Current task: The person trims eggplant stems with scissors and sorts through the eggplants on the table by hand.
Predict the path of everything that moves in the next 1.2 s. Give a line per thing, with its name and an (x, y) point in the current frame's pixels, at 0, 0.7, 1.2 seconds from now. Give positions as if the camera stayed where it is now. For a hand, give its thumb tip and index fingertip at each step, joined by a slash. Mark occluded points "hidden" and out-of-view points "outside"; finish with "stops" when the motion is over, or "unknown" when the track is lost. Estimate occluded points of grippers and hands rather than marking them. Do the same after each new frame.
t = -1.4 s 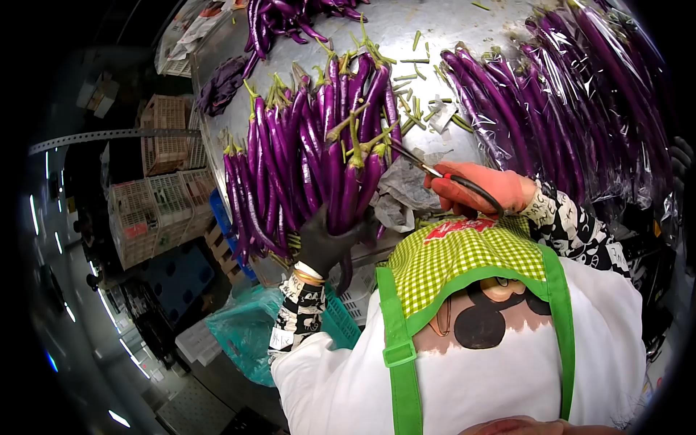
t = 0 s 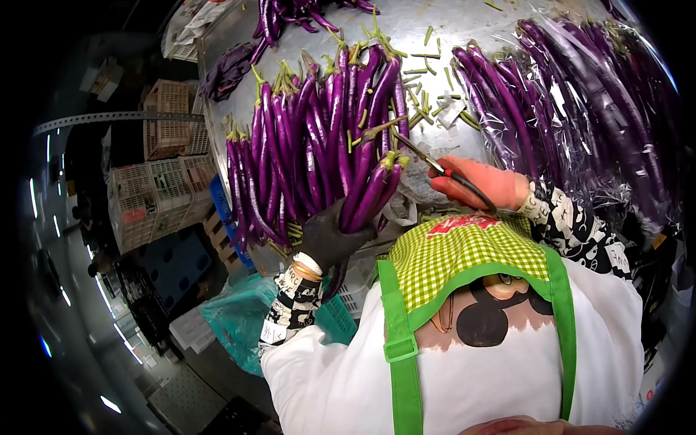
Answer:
black-handled scissors: (445, 173) (438, 159) (436, 125)
small bunch of purple eggplants: (364, 201) (372, 195) (352, 177)
left hand: (373, 235)/(361, 202) (377, 231)/(363, 193) (355, 216)/(334, 174)
right hand: (436, 187)/(439, 180) (423, 165)/(432, 174) (453, 153)/(447, 115)

